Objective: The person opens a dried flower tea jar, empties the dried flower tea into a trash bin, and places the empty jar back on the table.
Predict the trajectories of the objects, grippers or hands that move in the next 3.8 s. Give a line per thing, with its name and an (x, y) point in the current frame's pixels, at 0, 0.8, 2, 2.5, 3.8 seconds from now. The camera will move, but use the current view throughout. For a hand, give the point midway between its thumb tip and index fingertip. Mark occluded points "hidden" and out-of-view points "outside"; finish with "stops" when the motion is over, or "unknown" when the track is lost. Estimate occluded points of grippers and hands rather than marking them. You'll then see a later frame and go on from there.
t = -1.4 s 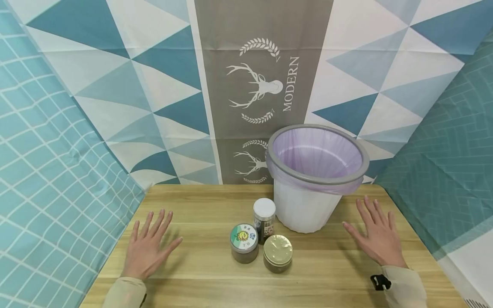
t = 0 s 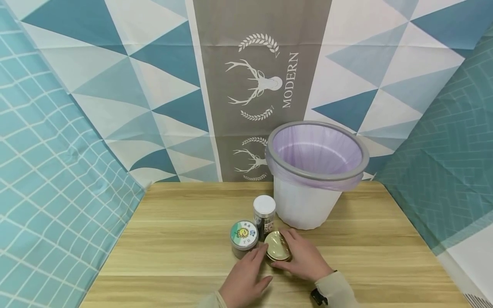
clear dried flower tea jar: (277, 260) (271, 247) (270, 248) stops
left hand: (266, 264) (270, 246) stops
right hand: (271, 250) (276, 241) (271, 240) stops

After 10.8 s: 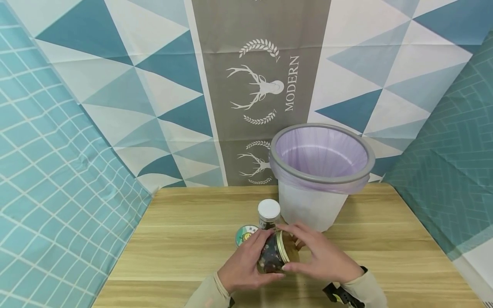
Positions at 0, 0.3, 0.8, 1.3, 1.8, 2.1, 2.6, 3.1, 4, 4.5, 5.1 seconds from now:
clear dried flower tea jar: (273, 253) (274, 254) (275, 252) (276, 252) (276, 251) (275, 250) (277, 250) (275, 250) (270, 240) (262, 203) (264, 155)
gold metal jar lid: (287, 249) (289, 250) (297, 248) (303, 241) (308, 240) (309, 245) (307, 255) stops
left hand: (277, 254) (278, 255) (277, 254) (277, 254) (277, 255) (277, 254) (277, 253) (277, 252) (271, 242) (263, 206) (263, 152)
right hand: (275, 248) (278, 251) (287, 251) (295, 243) (301, 242) (303, 244) (300, 254) (304, 260) (299, 244) (322, 196) (313, 179)

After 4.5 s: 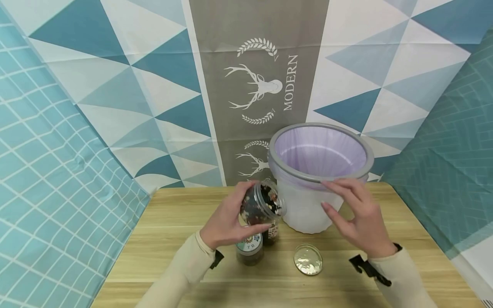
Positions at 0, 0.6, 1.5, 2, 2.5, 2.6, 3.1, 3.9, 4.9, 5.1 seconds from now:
clear dried flower tea jar: (261, 204) (263, 155) (275, 129) (277, 127) (279, 126) (279, 126) (284, 127) hidden (284, 128) (285, 128)
left hand: (262, 207) (262, 152) (273, 125) (275, 124) stops
right hand: (321, 196) (312, 179) (318, 188) stops

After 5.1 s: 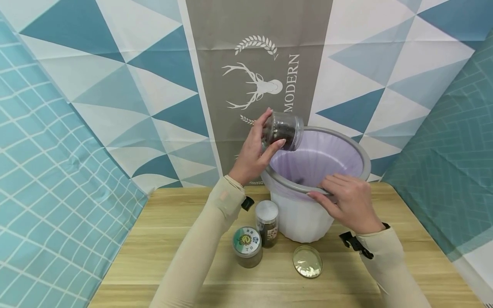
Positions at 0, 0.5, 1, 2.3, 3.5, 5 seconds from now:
clear dried flower tea jar: (283, 131) (283, 131) (284, 132) (287, 134) (283, 150) (381, 212)
left hand: (273, 125) (272, 125) (273, 126) (278, 127) (275, 147) (360, 232)
right hand: (315, 198) (317, 199) (317, 198) (317, 198) (315, 181) (384, 213)

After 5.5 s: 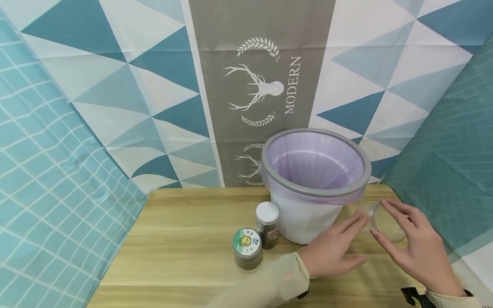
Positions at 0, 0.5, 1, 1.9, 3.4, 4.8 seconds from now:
clear dried flower tea jar: (381, 222) (361, 237) (355, 242) (351, 247) stops
short jar with green and white cartoon lid: (247, 248) (247, 248) (247, 248) (247, 248) (246, 248) (244, 239)
left hand: (367, 238) (353, 249) (349, 255) (344, 257) (227, 238) (243, 243)
right hand: (374, 217) (355, 232) (346, 239) (341, 243) (241, 246) (234, 240)

